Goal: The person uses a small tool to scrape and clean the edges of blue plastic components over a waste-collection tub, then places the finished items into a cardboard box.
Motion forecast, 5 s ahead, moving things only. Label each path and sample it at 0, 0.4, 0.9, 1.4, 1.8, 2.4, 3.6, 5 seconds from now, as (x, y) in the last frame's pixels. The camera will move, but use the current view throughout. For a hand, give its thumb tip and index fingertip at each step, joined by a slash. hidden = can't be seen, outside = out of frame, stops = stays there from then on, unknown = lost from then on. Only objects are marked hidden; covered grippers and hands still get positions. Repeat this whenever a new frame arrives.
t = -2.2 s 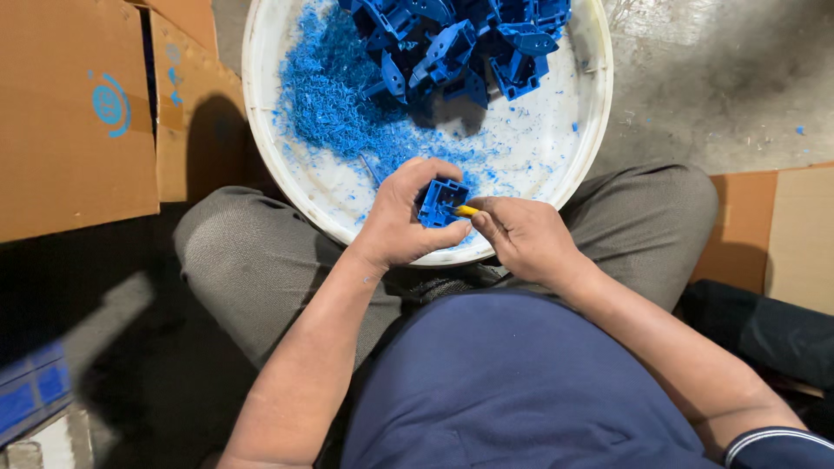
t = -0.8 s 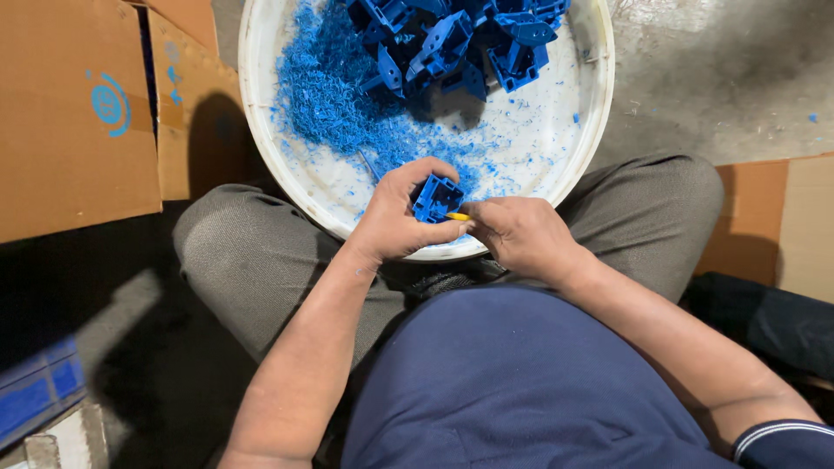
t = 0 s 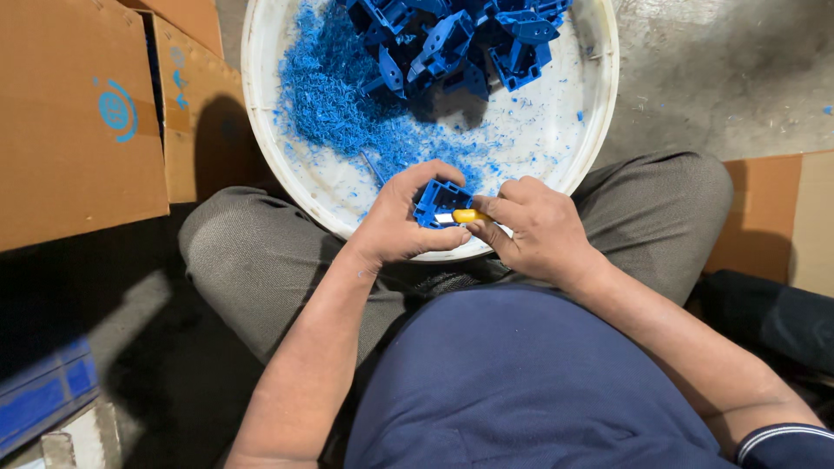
left hand: (465, 237)/(462, 191) (465, 238)/(461, 190) (470, 227)/(455, 180) (467, 241)/(462, 193) (468, 241)/(464, 193) (474, 234)/(457, 187) (478, 231)/(456, 183) (482, 225)/(453, 180)
right hand: (472, 227)/(475, 203) (475, 225)/(476, 203) (476, 221)/(473, 201) (479, 231)/(482, 209) (478, 230)/(481, 209) (476, 221)/(477, 207) (476, 215)/(483, 225) (476, 214)/(481, 221)

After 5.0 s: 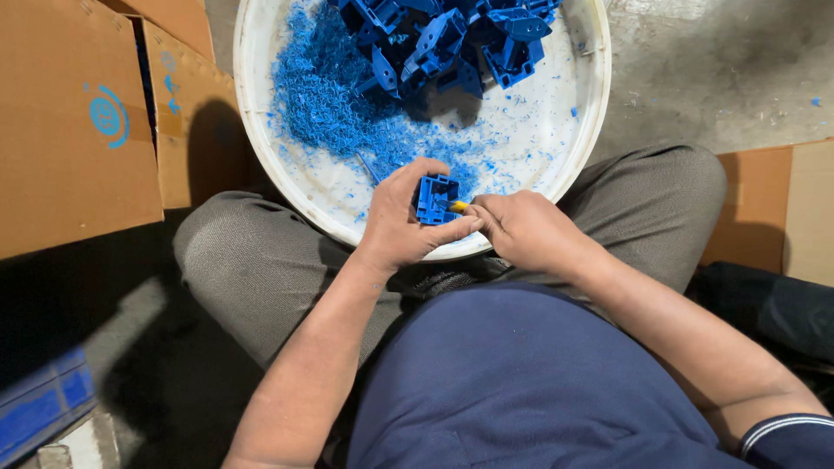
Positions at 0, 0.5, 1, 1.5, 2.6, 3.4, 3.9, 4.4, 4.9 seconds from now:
yellow utility knife: (460, 206) (466, 208) (468, 207) (462, 212) (463, 218) (463, 223) (466, 211) (543, 228) (515, 139)
blue plastic housing: (438, 201) (439, 202) (441, 201) (440, 206) (439, 206) (438, 211) (439, 208) (471, 238) (485, 179)
left hand: (479, 224)/(450, 179) (472, 233)/(451, 182) (476, 230)/(449, 182) (475, 229)/(451, 185) (470, 233)/(452, 185) (466, 241)/(452, 194) (469, 241)/(449, 188) (497, 273)/(474, 216) (495, 224)/(478, 166)
right hand: (473, 212)/(479, 219) (474, 211)/(484, 221) (473, 213)/(485, 215) (473, 216)/(483, 226) (475, 225)/(477, 216) (473, 231)/(478, 224) (472, 217)/(481, 220) (528, 245)/(525, 229) (480, 166)/(473, 134)

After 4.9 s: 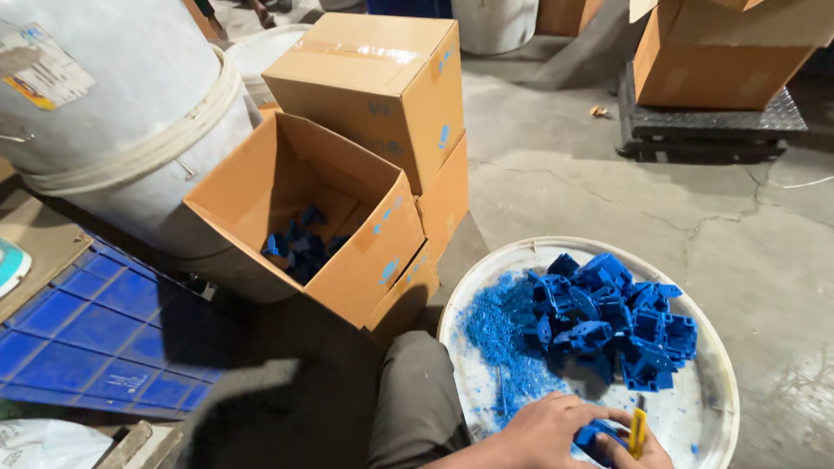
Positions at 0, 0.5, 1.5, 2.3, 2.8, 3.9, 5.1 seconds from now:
yellow utility knife: (637, 431) (627, 421) (615, 377) (594, 424) stops
blue plastic housing: (598, 440) (580, 402) (573, 371) (556, 419) (556, 428) (570, 400) (553, 417)
left hand: outside/(596, 418) (581, 386)/(587, 384) (585, 351)/(592, 349) (569, 401)/(572, 404) (572, 408)/(572, 416) (574, 392)/(572, 371) (560, 376)/(560, 384)
right hand: (597, 433)/(601, 405) (597, 425)/(605, 398) (620, 384)/(611, 367) (565, 422)/(587, 424) (567, 429)/(595, 446) (564, 428)/(598, 448) (558, 438)/(589, 430)

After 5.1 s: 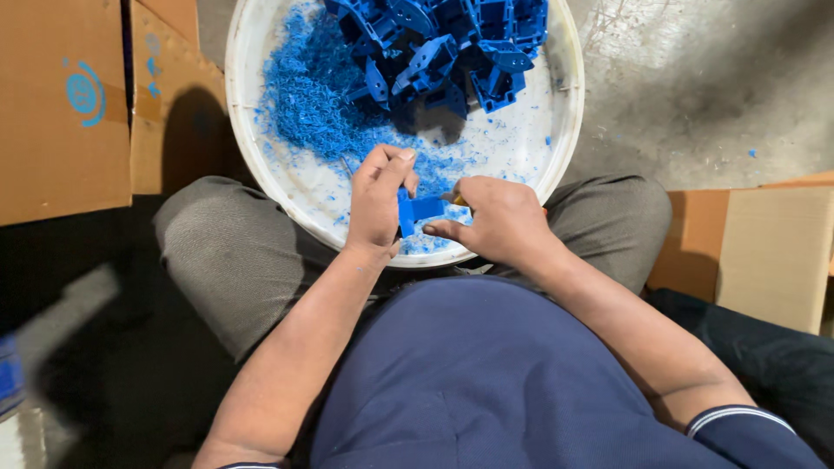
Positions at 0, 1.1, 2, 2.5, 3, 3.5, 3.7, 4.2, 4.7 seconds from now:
yellow utility knife: (457, 199) (436, 195) (575, 141) (489, 205) (494, 196) (497, 191) (497, 193) (495, 202) (488, 192)
blue plastic housing: (504, 61) (504, 61) (551, 141) (468, 203) (470, 194) (473, 188) (474, 190) (470, 199) (461, 170)
left hand: (408, 157)/(411, 166) outside (410, 173)/(385, 139) (160, 204)/(97, 172) (42, 391)/outside outside/(10, 418) (90, 458)/(30, 406) (269, 342)/(227, 293) (417, 127)/(400, 129)
right hand: (428, 229)/(456, 199) (419, 207)/(422, 189) (556, 146)/(572, 125) (471, 212)/(479, 191) (472, 211)/(485, 187) (476, 204)/(491, 182) (476, 207)/(491, 187) (475, 209)/(487, 189) (485, 190)/(472, 167)

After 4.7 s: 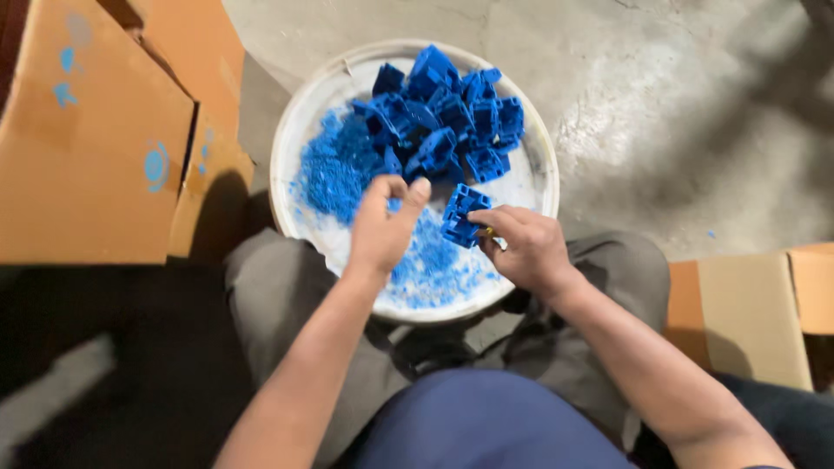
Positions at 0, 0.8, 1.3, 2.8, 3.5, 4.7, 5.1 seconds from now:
yellow utility knife: (487, 233) (437, 185) (448, 193) (444, 219) (463, 186) (461, 190) (459, 192)
blue plastic housing: (465, 215) (416, 201) (427, 207) (431, 214) (429, 197) (435, 206) (435, 205)
left hand: (430, 181)/(415, 186) (403, 169)/(411, 169) (420, 176)/(422, 168) (425, 182)/(427, 177) (415, 164)/(429, 183) (425, 176)/(432, 187) (425, 174)/(430, 187)
right hand: (485, 233)/(474, 213) (444, 192)/(434, 184) (420, 231)/(444, 194) (422, 234)/(454, 226) (438, 206)/(454, 190) (433, 214)/(460, 197) (431, 215)/(460, 201)

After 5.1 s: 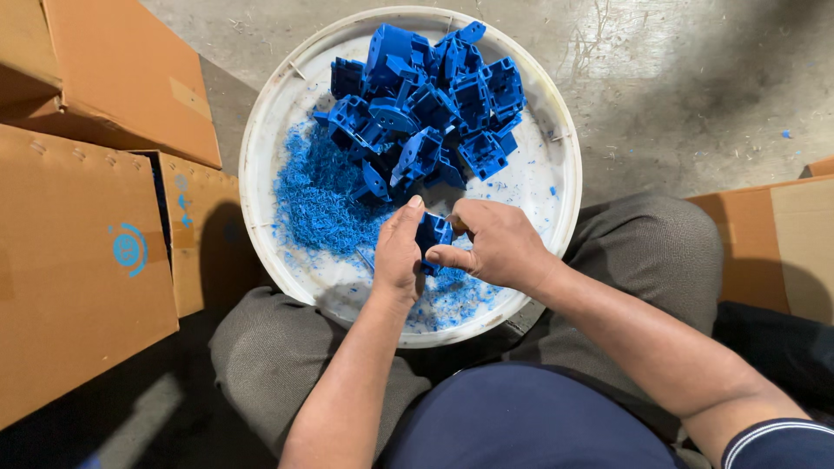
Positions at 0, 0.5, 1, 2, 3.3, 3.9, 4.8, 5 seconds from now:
left hand: (414, 203)/(423, 216) (417, 202)/(424, 219) (416, 203)/(427, 216) (418, 202)/(429, 223) (419, 200)/(428, 226) (418, 199)/(429, 225) (399, 200)/(409, 233) (400, 204)/(409, 234)
right hand: (428, 262)/(461, 229) (429, 261)/(461, 230) (428, 262)/(461, 226) (429, 262)/(467, 232) (430, 261)/(465, 232) (429, 261)/(464, 229) (434, 259)/(466, 246) (433, 255)/(461, 227)

